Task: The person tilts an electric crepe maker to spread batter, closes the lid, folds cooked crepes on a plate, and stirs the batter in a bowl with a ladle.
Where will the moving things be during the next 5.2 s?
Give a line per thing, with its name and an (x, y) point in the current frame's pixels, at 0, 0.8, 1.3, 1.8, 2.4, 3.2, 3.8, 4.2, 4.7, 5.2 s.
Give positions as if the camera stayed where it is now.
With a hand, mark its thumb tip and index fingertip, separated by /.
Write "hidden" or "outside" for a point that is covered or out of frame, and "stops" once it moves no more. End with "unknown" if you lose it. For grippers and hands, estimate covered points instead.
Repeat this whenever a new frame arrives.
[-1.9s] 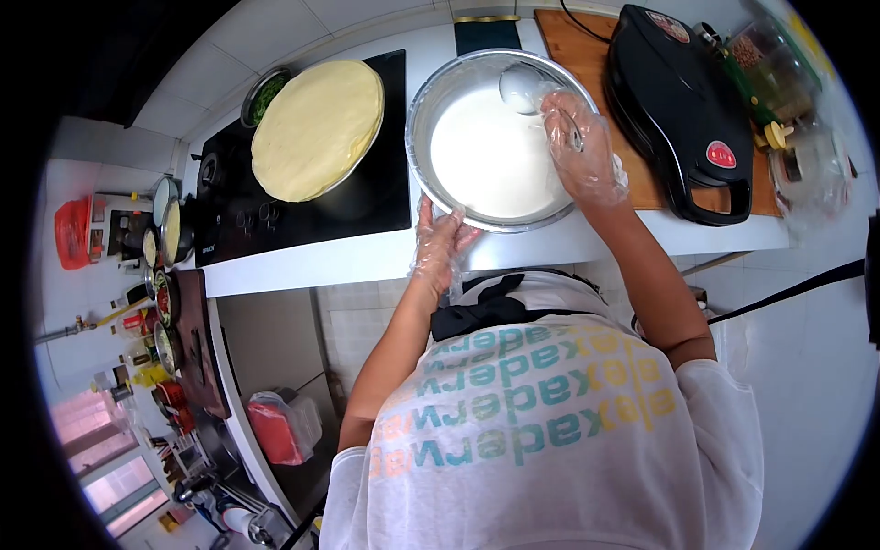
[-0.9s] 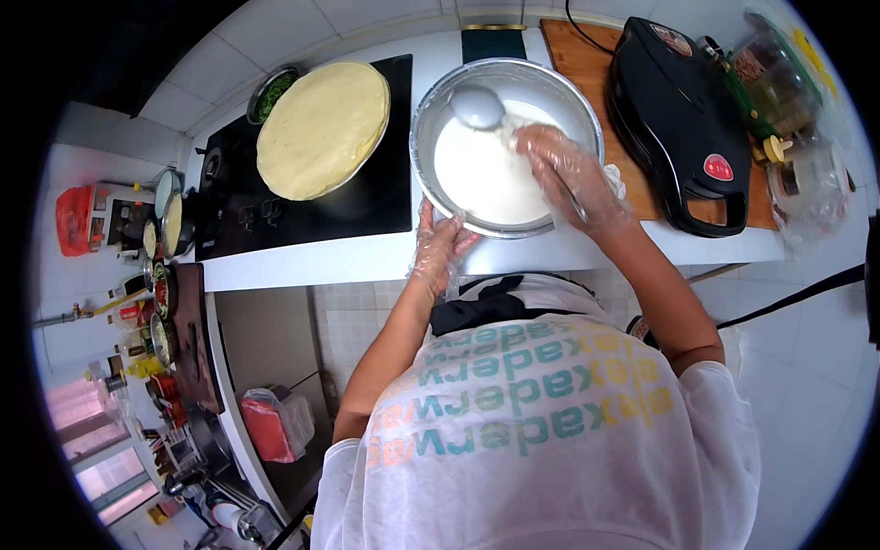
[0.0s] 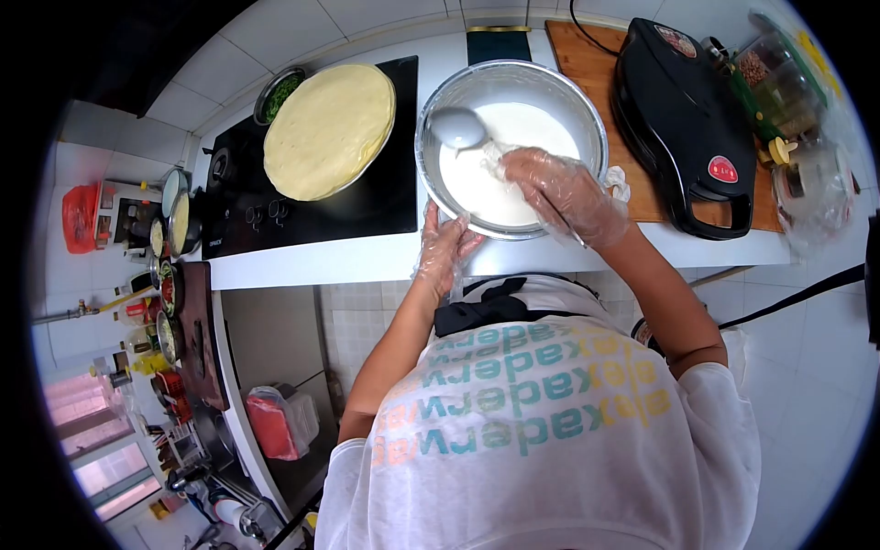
metal ladle: (487, 144) (492, 186) (497, 128) (507, 196) (496, 136) (595, 183) (584, 135) (538, 125) (545, 195) (545, 146)
right hand: (525, 187)/(510, 176) (527, 236)/(514, 224) (506, 154)/(502, 147) (541, 246)/(530, 237) (539, 168)/(519, 163) (620, 239)/(612, 217) (592, 185)/(588, 163) (555, 163)/(549, 143) (588, 236)/(573, 218) (572, 180)/(564, 165)

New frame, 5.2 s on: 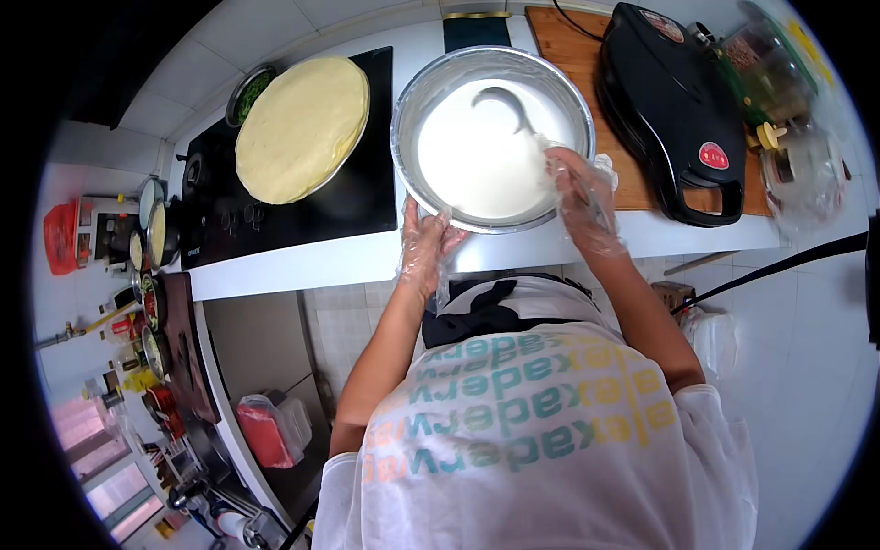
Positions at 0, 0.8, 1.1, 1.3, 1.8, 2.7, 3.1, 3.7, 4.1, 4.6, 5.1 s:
metal ladle: (531, 135) (570, 144) (514, 131) (505, 167) (569, 151) (569, 141) (497, 164) (502, 172) (536, 158) (541, 177) (528, 137)
left hand: (450, 212)/(418, 191) (450, 212)/(420, 191) (449, 213)/(421, 192) (450, 213)/(420, 192) (449, 213)/(418, 196) (449, 214)/(431, 214) (450, 211)/(433, 214) (449, 213)/(436, 215) stops
right hand: (561, 170)/(552, 155) (591, 182)/(587, 165) (539, 172)/(530, 152) (538, 208)/(524, 190) (600, 192)/(592, 172) (595, 178)/(587, 161) (530, 189)/(521, 175) (537, 226)/(524, 212) (552, 204)/(548, 187) (572, 234)/(560, 219) (565, 171)/(552, 160)

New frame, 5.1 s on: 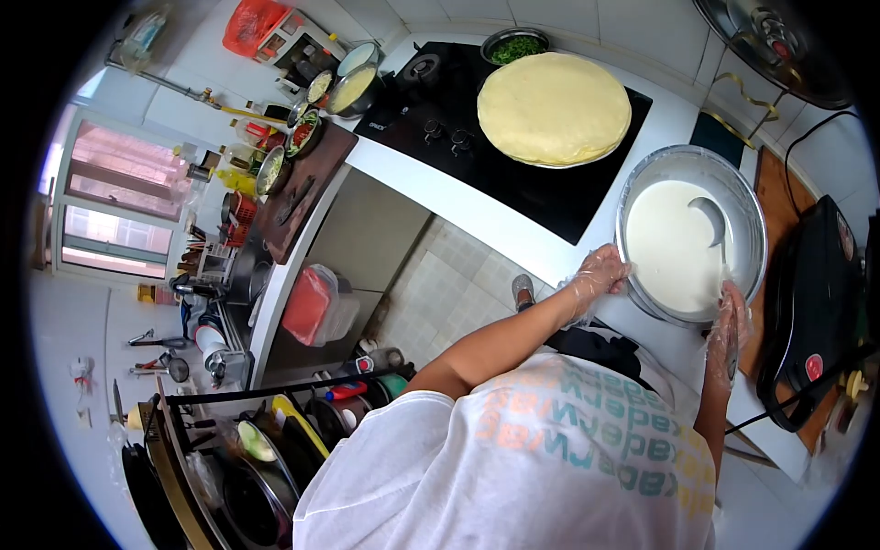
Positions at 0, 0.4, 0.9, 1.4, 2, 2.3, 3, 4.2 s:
metal ladle: (723, 258) (705, 291) (735, 270) (711, 300) (747, 257) (708, 256) (737, 294) (700, 259)
right hand: (730, 302)/(726, 288) (722, 336)/(718, 324) (737, 309)/(736, 295) (719, 345)/(717, 332) (746, 294)/(746, 280) (718, 293)/(712, 282) (763, 320)/(751, 311) (708, 307)/(702, 295)

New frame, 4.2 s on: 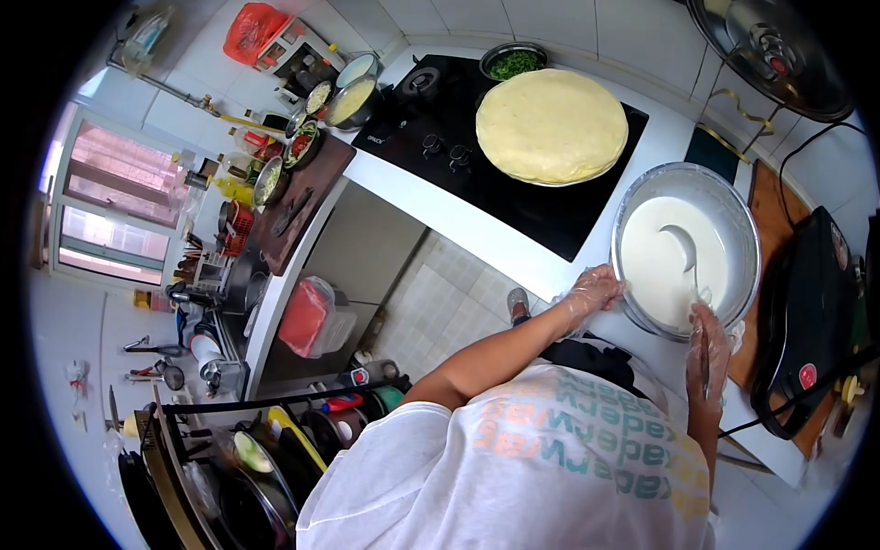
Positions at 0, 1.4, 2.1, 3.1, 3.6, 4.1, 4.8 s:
metal ladle: (694, 276) (691, 301) (723, 271) (735, 288) (692, 288) (737, 295) (708, 316)
right hand: (702, 323)/(696, 311) (705, 344)/(699, 333) (725, 314)/(726, 294) (725, 326)/(729, 313) (693, 338)/(695, 321) (731, 332)/(738, 315) (708, 364)/(709, 347)

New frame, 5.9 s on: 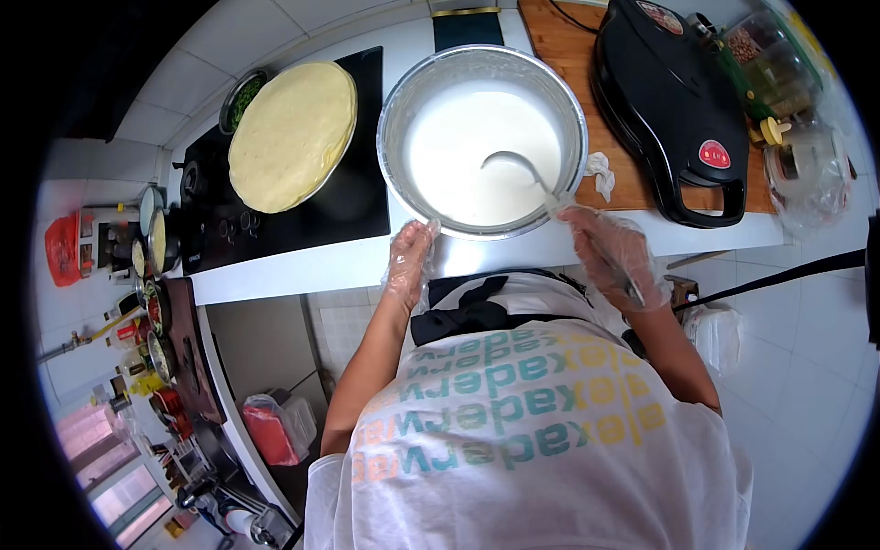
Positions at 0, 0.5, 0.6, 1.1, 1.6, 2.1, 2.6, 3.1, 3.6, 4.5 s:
metal ladle: (546, 191) (527, 120) (507, 118) (494, 188) (556, 138) (472, 122) (495, 201) (530, 115) (558, 180) (518, 164)
right hand: (579, 237)/(570, 218) (551, 163)/(539, 144) (529, 160)/(515, 141) (534, 237)/(516, 224) (571, 179)/(569, 161) (486, 167)/(479, 149) (535, 248)/(517, 235) (561, 170)/(547, 151) (583, 235)/(574, 217) (551, 214)/(538, 199)

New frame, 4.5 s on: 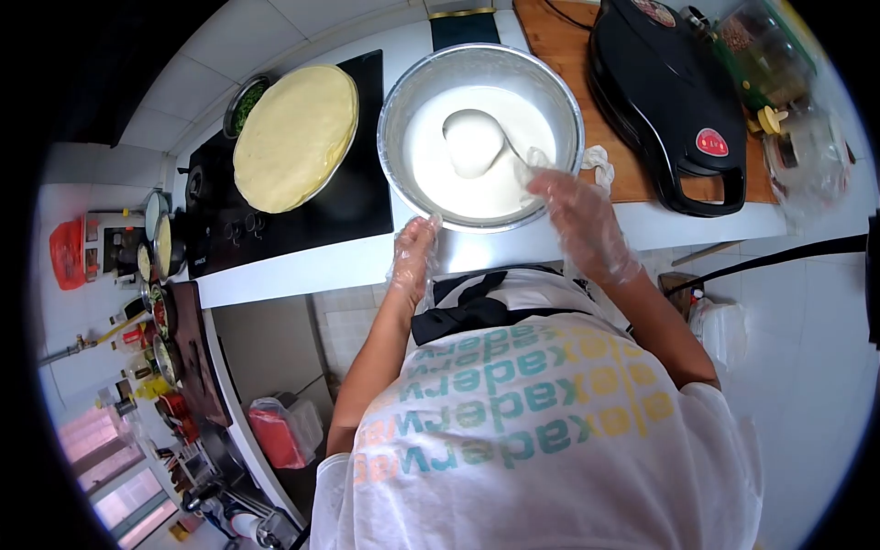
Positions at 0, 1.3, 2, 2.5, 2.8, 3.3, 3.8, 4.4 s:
metal ladle: (516, 154) (539, 189) stops
left hand: (436, 221)/(435, 228) (422, 231)/(424, 234) (389, 274)/(382, 293) (385, 285)/(367, 300) (388, 303)/(384, 311) (391, 304)/(385, 319) (363, 307)/(358, 321) (338, 321)/(324, 332)
right hand: (548, 200)/(536, 186) (577, 228)/(572, 232) (821, 346)/(785, 172) unknown

